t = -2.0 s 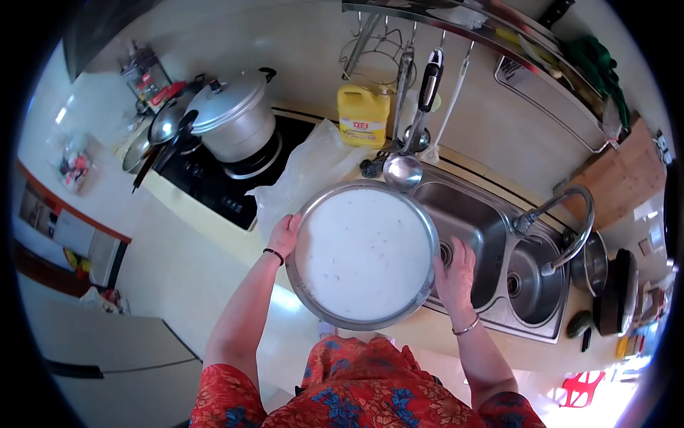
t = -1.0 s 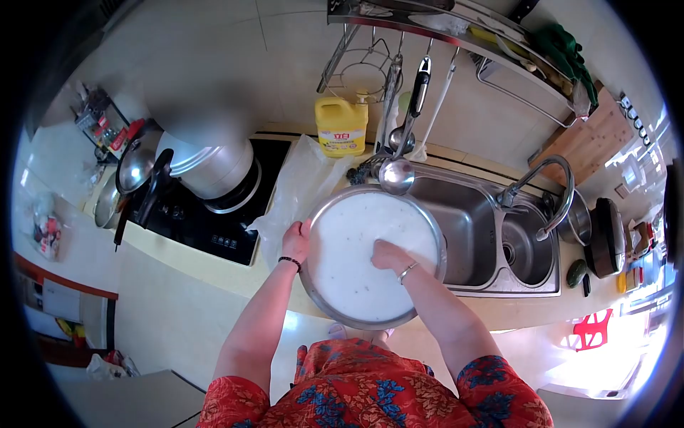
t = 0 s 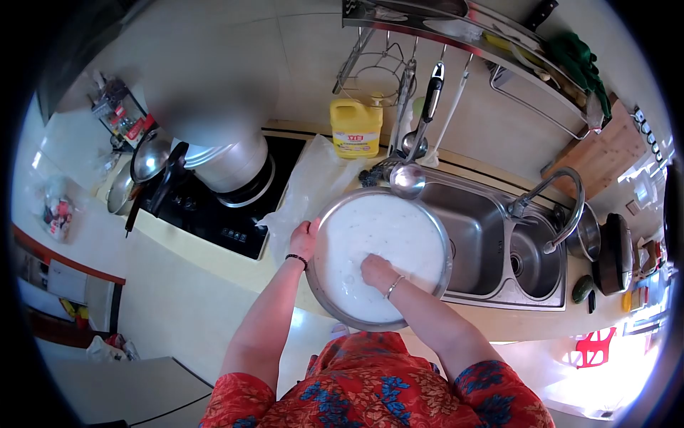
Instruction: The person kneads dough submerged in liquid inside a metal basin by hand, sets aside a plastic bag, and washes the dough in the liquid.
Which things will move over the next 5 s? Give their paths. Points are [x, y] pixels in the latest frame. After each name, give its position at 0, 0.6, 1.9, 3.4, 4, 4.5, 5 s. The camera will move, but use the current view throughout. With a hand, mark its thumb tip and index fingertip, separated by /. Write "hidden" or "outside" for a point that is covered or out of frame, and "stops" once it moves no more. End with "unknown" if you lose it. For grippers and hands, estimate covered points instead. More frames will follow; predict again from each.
white dough lump: hidden hidden [412, 249] hidden hidden hidden [378, 225]
left hand: [318, 219]/[312, 230] [318, 221]/[313, 233] [308, 255]/[311, 261] stops
right hand: [364, 272]/[365, 269] [378, 260]/[380, 264] [413, 252]/[406, 233] [377, 251]/[378, 252] [367, 259]/[367, 259] [367, 247]/[365, 245] [382, 242]/[379, 235]

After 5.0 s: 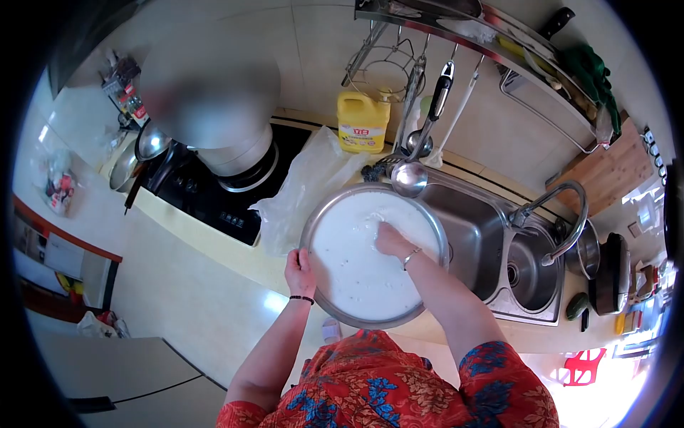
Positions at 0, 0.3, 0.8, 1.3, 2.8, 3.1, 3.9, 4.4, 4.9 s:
clear plastic bag: [301, 184] [301, 184] [301, 184] [301, 184] [191, 301] [160, 301] [72, 284] [67, 154] [95, 141]
white dough lump: [376, 221] [385, 234] [392, 241] [393, 241] hidden hidden hidden hidden hidden
left hand: [303, 249]/[307, 256] [303, 249]/[307, 256] [304, 249]/[307, 254] [284, 256]/[267, 250] [177, 346]/[177, 332] [168, 343]/[171, 330] [81, 306]/[79, 291] [75, 159]/[78, 159] [102, 175]/[98, 170]
right hand: [378, 239]/[377, 232] [378, 234]/[382, 225] [395, 228]/[386, 230] [385, 253]/[396, 242] [364, 241]/[364, 241] [373, 240]/[374, 232] [380, 246]/[379, 232] [369, 243]/[388, 226] [377, 252]/[397, 241]

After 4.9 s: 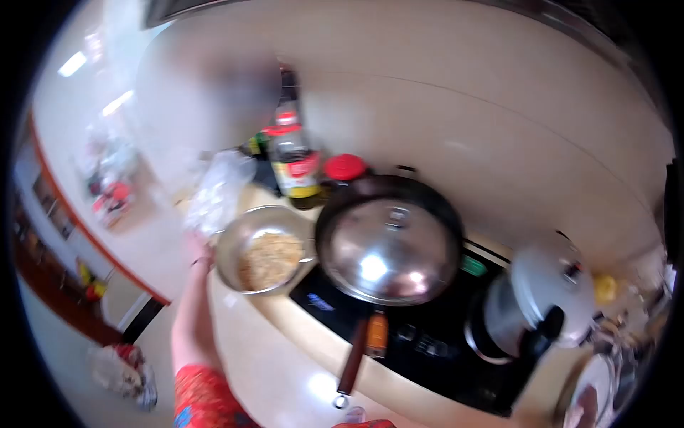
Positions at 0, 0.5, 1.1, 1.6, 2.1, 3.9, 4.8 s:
clear plastic bag: [220, 193] [257, 235] stops
left hand: [202, 244]/[196, 230] outside outside [569, 400]/[563, 397] stops
right hand: [578, 401]/[586, 390] [569, 401]/[569, 399] [559, 403]/[556, 403] [563, 393]/[560, 393] [583, 396]/[580, 389] [588, 408]/[588, 400] [569, 402]/[568, 404]

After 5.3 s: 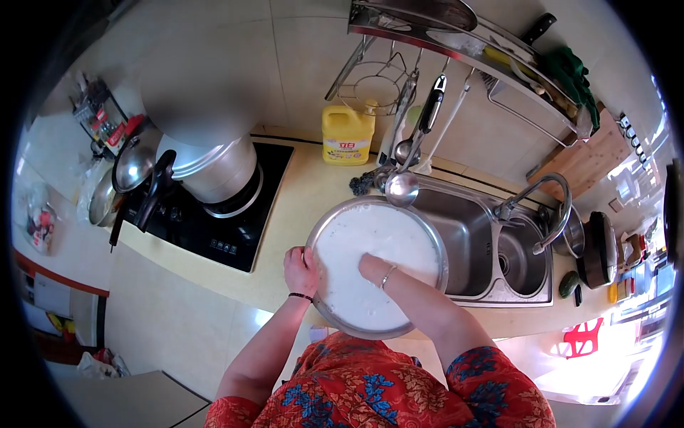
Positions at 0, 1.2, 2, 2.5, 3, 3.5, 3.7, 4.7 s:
right hand: [365, 271]/[365, 269] [385, 281]/[384, 280] [397, 262]/[395, 252] [401, 261]/[387, 238] [396, 246]/[391, 246] [400, 257]/[391, 245] [399, 259]/[392, 244] [349, 290]/[339, 263]

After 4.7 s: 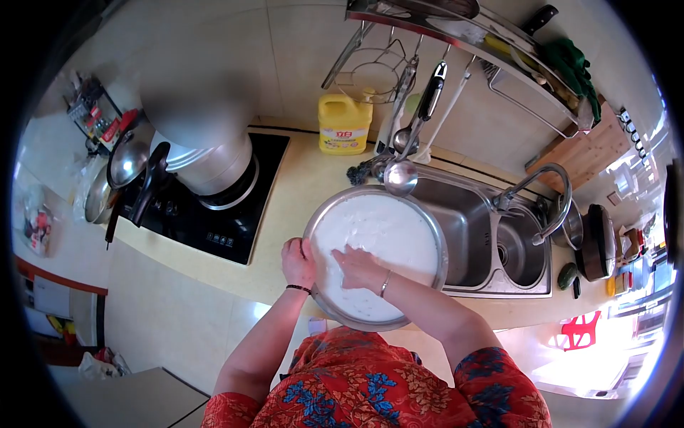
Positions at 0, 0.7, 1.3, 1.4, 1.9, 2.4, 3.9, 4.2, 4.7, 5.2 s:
white dough lump: hidden hidden hidden hidden [373, 238] [396, 238] [400, 246] [403, 244] stops
right hand: [348, 281]/[337, 254] [333, 269]/[335, 271] [340, 253]/[341, 255] [342, 248]/[345, 248] [382, 227]/[375, 226] [394, 240]/[392, 228] [404, 239]/[401, 233] [400, 246]/[398, 232] [401, 232]/[399, 242] [408, 245]/[403, 236]

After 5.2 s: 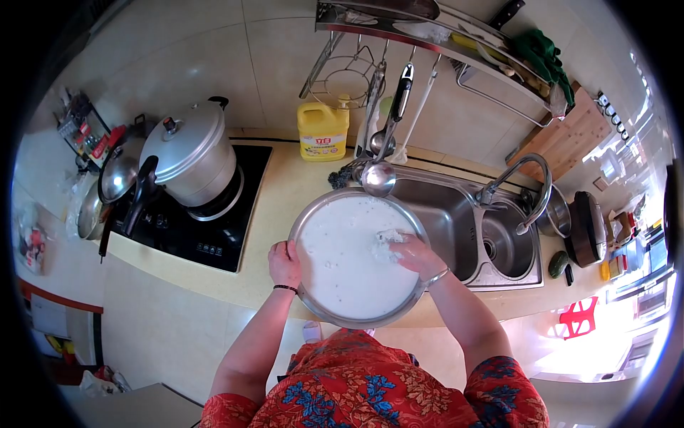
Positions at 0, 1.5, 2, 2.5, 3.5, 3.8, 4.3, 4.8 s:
white dough lump: [388, 244] hidden hidden hidden [367, 253] [376, 240] [377, 242] [380, 243]
right hand: [389, 243]/[384, 235] [371, 257]/[372, 254] [374, 287]/[375, 272] [367, 298]/[370, 294] [373, 260]/[375, 256] [368, 239]/[374, 237] [385, 220]/[366, 226] [381, 240]/[381, 238]

